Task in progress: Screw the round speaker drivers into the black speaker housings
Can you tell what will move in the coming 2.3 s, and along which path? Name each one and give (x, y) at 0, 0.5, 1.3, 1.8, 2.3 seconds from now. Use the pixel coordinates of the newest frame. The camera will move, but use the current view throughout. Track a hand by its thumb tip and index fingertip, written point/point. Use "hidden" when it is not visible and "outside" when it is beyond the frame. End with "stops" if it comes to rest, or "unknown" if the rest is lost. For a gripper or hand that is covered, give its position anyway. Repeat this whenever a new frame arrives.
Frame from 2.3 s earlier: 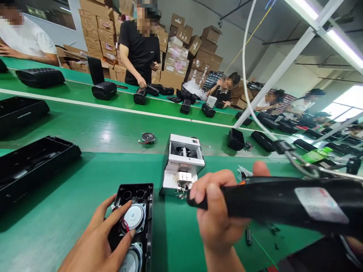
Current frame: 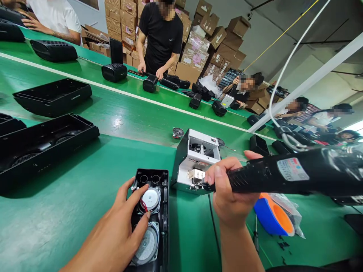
black electric screwdriver: (278, 175) (268, 223) (225, 190) (222, 210) (311, 214)
right hand: (216, 164)/(246, 153) (240, 200)/(279, 175) (180, 193)/(203, 168) (165, 209)/(178, 194) (220, 190)/(259, 176)

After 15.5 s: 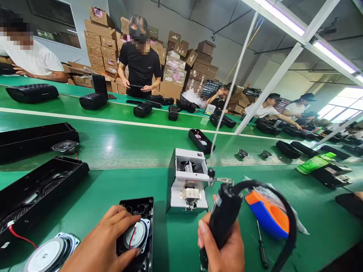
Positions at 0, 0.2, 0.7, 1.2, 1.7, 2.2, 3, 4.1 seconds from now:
black electric screwdriver: (222, 219) (273, 197) (231, 175) (194, 183) (176, 181) (175, 180) (160, 189) hidden
black speaker housing: (138, 249) (138, 250) (138, 255) (138, 256) (138, 256) (141, 256) (139, 256) (146, 262)
round silver speaker driver: (136, 234) (136, 235) (136, 239) (135, 237) (136, 238) (138, 239) (136, 236) (145, 239)
left hand: (130, 242)/(141, 220) (130, 242)/(142, 222) (132, 248)/(143, 226) (132, 250)/(143, 225) (134, 251)/(142, 227) (137, 256)/(144, 226) (134, 249)/(143, 228) (137, 256)/(152, 227)
right hand: (203, 218)/(209, 221) (227, 188)/(253, 169) (199, 180)/(216, 164) (164, 182)/(190, 157) (148, 191)/(168, 164) (148, 192)/(164, 168) (134, 201)/(145, 193) unknown

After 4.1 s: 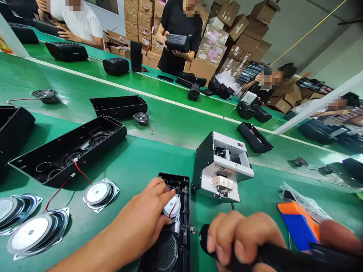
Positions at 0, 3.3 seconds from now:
round silver speaker driver: (101, 194) (170, 259)
left hand: (164, 216)/(178, 197) outside/(179, 247)

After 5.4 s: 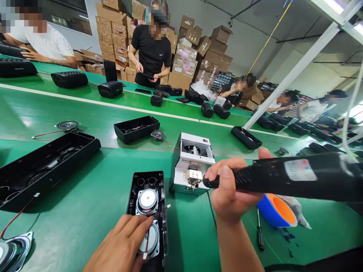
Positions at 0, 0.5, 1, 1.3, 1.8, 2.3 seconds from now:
black electric screwdriver: (281, 177) (242, 168) (230, 205) (219, 239) (213, 248) (217, 250)
right hand: (224, 165)/(263, 151) (204, 171)/(225, 154) unknown

